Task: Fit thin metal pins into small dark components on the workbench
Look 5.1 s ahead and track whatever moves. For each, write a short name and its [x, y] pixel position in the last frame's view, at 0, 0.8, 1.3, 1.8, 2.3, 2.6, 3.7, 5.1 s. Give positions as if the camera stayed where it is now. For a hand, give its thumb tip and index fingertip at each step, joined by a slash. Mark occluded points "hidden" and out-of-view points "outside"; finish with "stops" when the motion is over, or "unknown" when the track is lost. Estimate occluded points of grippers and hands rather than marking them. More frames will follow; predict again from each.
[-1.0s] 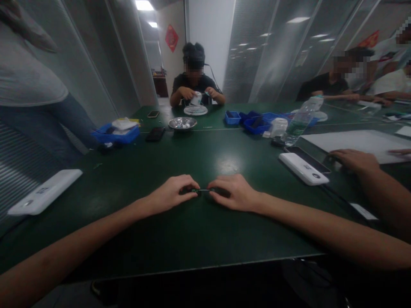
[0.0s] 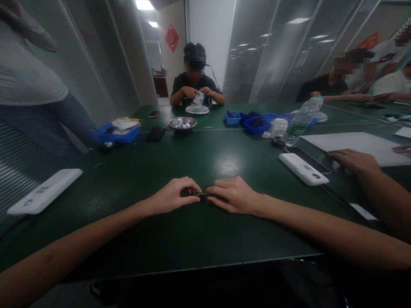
small dark component: [197, 194] [195, 187] [192, 185] [140, 157] [139, 157] [139, 157] [140, 155] hidden
thin metal pin tool with dark handle: [209, 194] [213, 185] stops
left hand: [200, 201]/[202, 196] [196, 194]/[201, 184] [187, 187]/[195, 183] [142, 157]/[141, 154] [138, 155]/[136, 156] [136, 151]/[135, 149] [144, 155]/[143, 154] [139, 162]/[143, 160]
right hand: [212, 201]/[208, 194] [212, 188]/[211, 184] stops

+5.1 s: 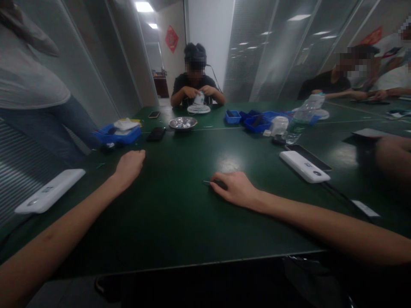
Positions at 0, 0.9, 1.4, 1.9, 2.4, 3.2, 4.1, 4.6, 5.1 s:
small dark component: hidden [142, 156] [163, 163] [197, 188] [197, 191] [185, 177] [137, 156] stops
thin metal pin tool with dark handle: [215, 183] [215, 183] [214, 185] [213, 189] stops
left hand: [140, 162]/[144, 159] [144, 157]/[144, 154] [160, 166]/[161, 162] [194, 191]/[199, 188] [195, 191]/[199, 190] [182, 178]/[187, 176] unknown
right hand: [213, 185]/[213, 183] [213, 185]/[212, 183] [212, 188]/[211, 184] [213, 193]/[209, 188] stops

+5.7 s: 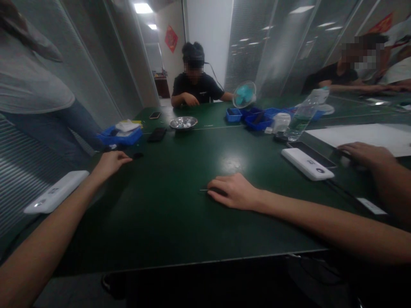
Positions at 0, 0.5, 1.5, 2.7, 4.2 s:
small dark component: [137, 157] [137, 157] [138, 155] [183, 175] [201, 193]
left hand: [131, 160]/[128, 160] [132, 152]/[132, 149] [138, 155]/[136, 153] [181, 175]/[181, 176] [201, 196]/[202, 197]

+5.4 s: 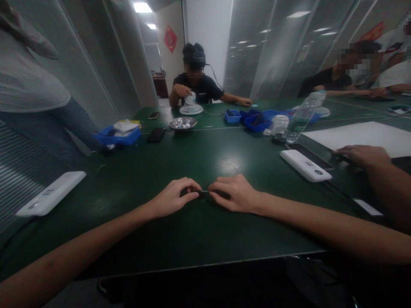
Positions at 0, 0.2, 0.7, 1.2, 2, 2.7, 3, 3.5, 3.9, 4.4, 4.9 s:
small dark component: [198, 192] [200, 195] [200, 196] [141, 157] [113, 157] stops
thin metal pin tool with dark handle: [213, 192] [211, 194] [215, 182] stops
left hand: [199, 195]/[202, 194] [202, 200]/[204, 197] [200, 200]/[203, 195] [143, 161]/[142, 157] [108, 162]/[110, 157] [106, 154]/[107, 152] [105, 154]/[106, 154] [108, 162]/[109, 160] [110, 163]/[110, 161] [107, 163]/[106, 161] [106, 161]/[103, 161]
right hand: [213, 197]/[210, 193] [212, 199]/[209, 196] [215, 184]/[215, 183] stops

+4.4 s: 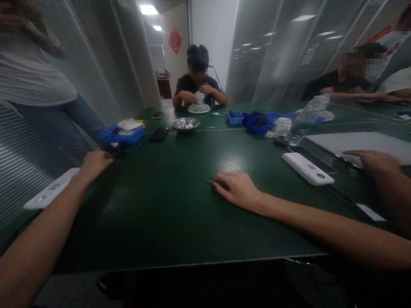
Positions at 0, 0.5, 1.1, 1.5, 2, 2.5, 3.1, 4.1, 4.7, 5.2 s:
small dark component: [120, 156] [120, 156] [121, 153] [121, 153] [120, 154] hidden hidden hidden [137, 154] [200, 194]
left hand: [111, 160]/[110, 159] [110, 158]/[107, 159] [117, 153]/[115, 153] stops

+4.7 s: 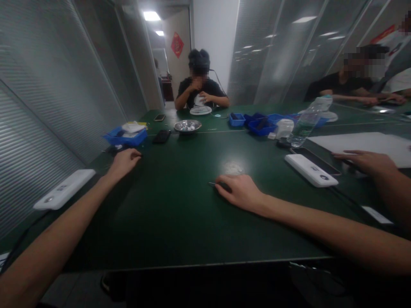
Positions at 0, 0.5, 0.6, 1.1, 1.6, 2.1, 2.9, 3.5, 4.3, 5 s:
small dark component: [141, 156] [203, 196] [203, 195] [199, 197] [200, 197] [199, 197] [203, 199] [197, 184] [167, 162] [130, 155]
thin metal pin tool with dark handle: [220, 185] [217, 188] [218, 188] [216, 195] [215, 196] [212, 197] [211, 199] [216, 187] stops
left hand: [141, 158]/[141, 156] [202, 201]/[208, 196] [201, 201]/[207, 193] [201, 201]/[203, 197] [200, 200]/[202, 197] [201, 202]/[202, 198] [205, 205]/[207, 201] [196, 188]/[202, 183] [168, 167]/[170, 167] [126, 151]/[123, 147]
right hand: [218, 187]/[218, 185] [217, 190]/[215, 187] [217, 191]/[215, 188] [217, 199]/[214, 194] [217, 201]/[214, 196] [217, 202]/[213, 196] [214, 204]/[211, 199] [216, 191]/[213, 187] stops

